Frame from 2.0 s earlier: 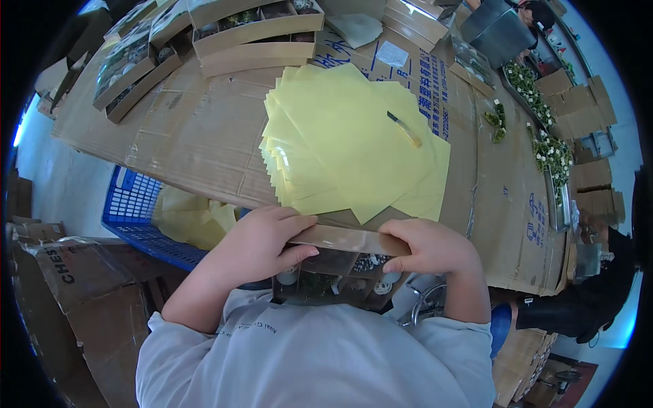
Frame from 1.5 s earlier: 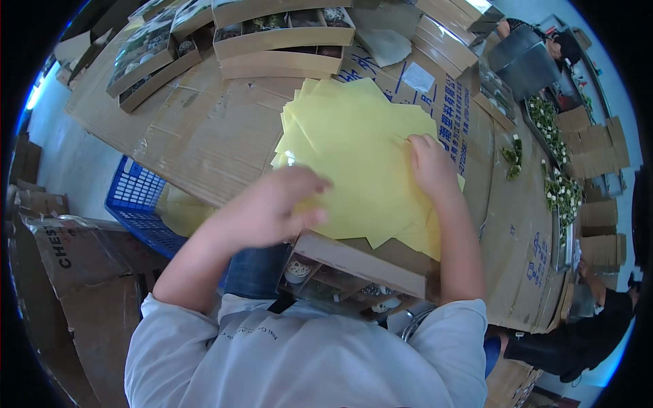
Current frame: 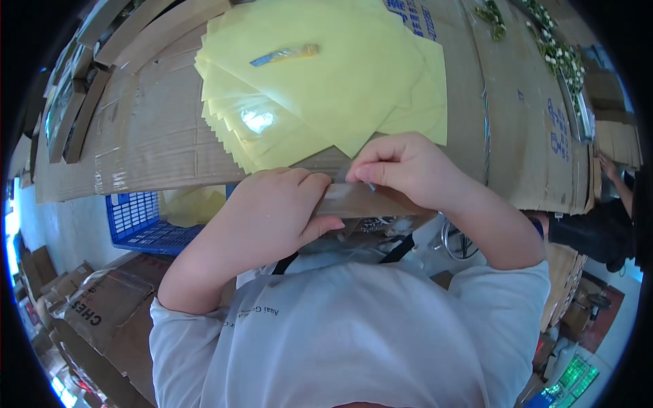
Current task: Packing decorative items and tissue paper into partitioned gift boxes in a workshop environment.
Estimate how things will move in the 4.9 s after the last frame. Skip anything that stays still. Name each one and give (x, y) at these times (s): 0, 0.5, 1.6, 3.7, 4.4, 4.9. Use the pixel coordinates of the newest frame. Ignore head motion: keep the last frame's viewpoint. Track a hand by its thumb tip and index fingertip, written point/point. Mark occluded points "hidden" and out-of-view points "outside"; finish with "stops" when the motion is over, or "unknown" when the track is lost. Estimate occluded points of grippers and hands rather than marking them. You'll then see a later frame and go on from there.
partitioned gift box with clear lid: (357, 209) (363, 235) (339, 188) (353, 214) (359, 227) (329, 287)
small blade with yellow taped handle: (286, 54) (286, 54) (285, 57) (309, 50) stops
left hand: (332, 227)/(324, 182) (329, 258)/(351, 221) (289, 229)/(277, 209) (301, 172)/(301, 120) (327, 251)/(352, 182) (281, 316)/(285, 232)
right hand: (356, 171)/(348, 173) (346, 203)/(342, 203) (302, 61)/(289, 49) (351, 167)/(350, 159) (331, 172)/(329, 175) (315, 178)/(331, 170)

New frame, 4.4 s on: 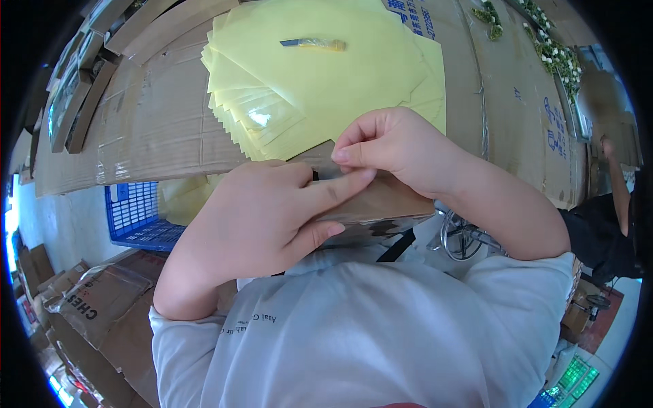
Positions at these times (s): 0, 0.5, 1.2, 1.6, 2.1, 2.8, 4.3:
partitioned gift box with clear lid: (362, 209) (335, 265) (330, 187) (330, 187) (330, 187) (351, 202) (354, 185)
small blade with yellow taped handle: (314, 44) (314, 44) (331, 33) (332, 27) (320, 19) (333, 30) (326, 21)
left hand: (331, 231)/(356, 163) (283, 299)/(289, 211) (263, 26)/(268, 27) (297, 51)/(300, 30) (286, 37)/(289, 30) (313, 222)/(294, 195) (297, 229)/(280, 197)
right hand: (335, 154)/(333, 158) (318, 163)/(334, 157) (341, 42)/(325, 34) (337, 33)/(321, 24) (314, 45)/(311, 32) (337, 168)/(332, 171) (332, 46)/(324, 33)

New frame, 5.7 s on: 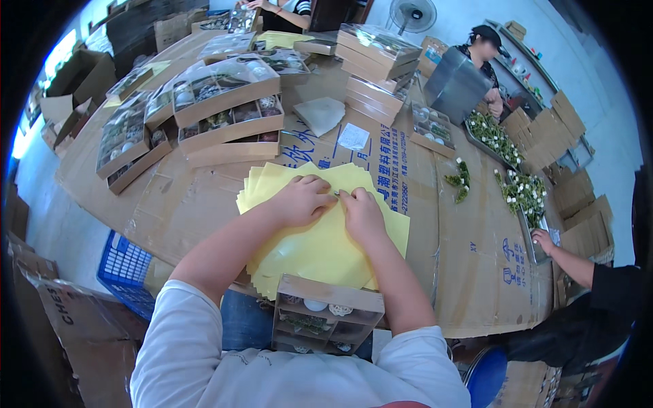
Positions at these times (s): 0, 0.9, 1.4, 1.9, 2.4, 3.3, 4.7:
partitioned gift box with clear lid: (326, 316) (326, 316) (326, 316) (326, 316) (326, 316) (336, 333) (327, 347)
small blade with yellow taped handle: (345, 197) (344, 202) (332, 199) (330, 201) (334, 203) (342, 208) (342, 208)
left hand: (323, 211)/(332, 201) (326, 205)/(325, 194) (311, 204)/(315, 196) (296, 181)/(299, 161) (321, 198)/(326, 185) (310, 332)/(313, 300) (305, 357)/(301, 325)
right hand: (348, 206)/(341, 192) (351, 209)/(342, 198) (332, 205)/(329, 200) (330, 208)/(329, 198) (330, 210)/(336, 210) (322, 299)/(321, 298) (318, 324)/(324, 321)

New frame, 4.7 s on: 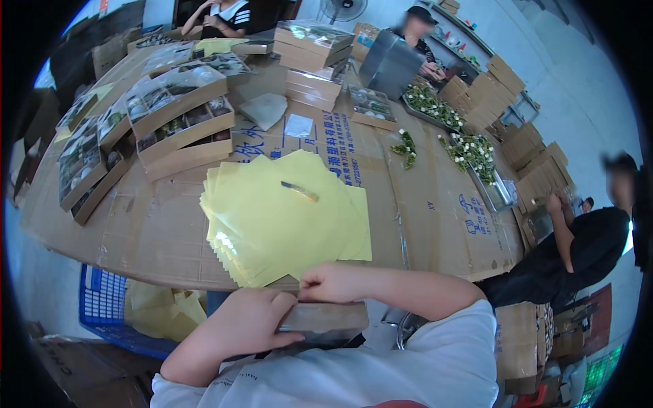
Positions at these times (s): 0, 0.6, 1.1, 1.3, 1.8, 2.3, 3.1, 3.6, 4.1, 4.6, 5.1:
partitioned gift box with clear lid: (318, 321) (150, 245) (54, 167) (81, 159) (69, 159) (76, 157) stops
partitioned gift box with clear lid: (313, 39) (313, 39) (313, 39) (313, 39) (313, 39) (313, 39) (318, 58) (334, 254) (307, 330) (304, 304) (304, 304)
small blade with yellow taped handle: (300, 191) (300, 191) (300, 191) (300, 191) (300, 191) (300, 191) (300, 191) (300, 191) (300, 191) (291, 187) (245, 192)
left hand: (300, 337)/(287, 307) (100, 281)/(117, 287) (45, 206)/(43, 207) (74, 184)/(74, 179) (64, 188)/(48, 197) (174, 248)/(164, 224) (175, 245)/(177, 231) (274, 275)/(274, 222) (317, 344)/(302, 311) (260, 256)/(244, 224) (237, 226)/(233, 204)
right hand: (302, 304)/(307, 301) (351, 223)/(338, 212) (348, 224)/(357, 195) (371, 233)/(386, 206) (405, 247)/(414, 232) (329, 88)/(331, 65) (349, 98)/(351, 72) (339, 317)/(343, 284) (333, 253)/(324, 238) (294, 193)/(289, 187) (261, 197)/(243, 190)

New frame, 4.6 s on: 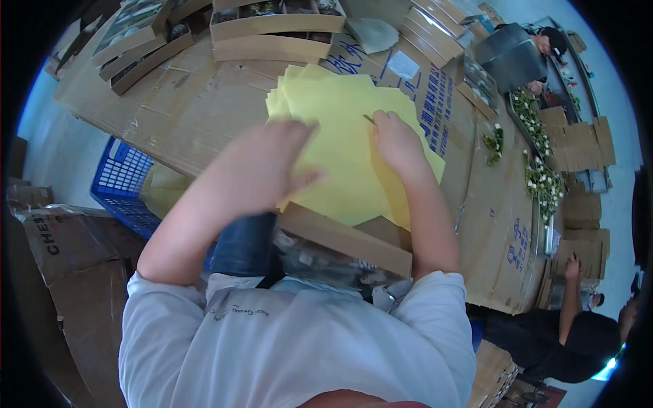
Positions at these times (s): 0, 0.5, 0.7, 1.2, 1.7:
partitioned gift box with clear lid: (342, 253) (342, 253) (342, 253) (342, 253) (351, 263)
small blade with yellow taped handle: (374, 122) (323, 106) (321, 106) (336, 112) (336, 112)
left hand: (317, 184)/(313, 140) (300, 139)/(305, 114) (282, 98)/(270, 75) (295, 111)/(282, 77) (323, 273)/(324, 235)
right hand: (374, 130)/(371, 121) (338, 119)/(321, 103) (333, 120)/(322, 103) (360, 165)/(366, 150) (354, 287)/(376, 230)

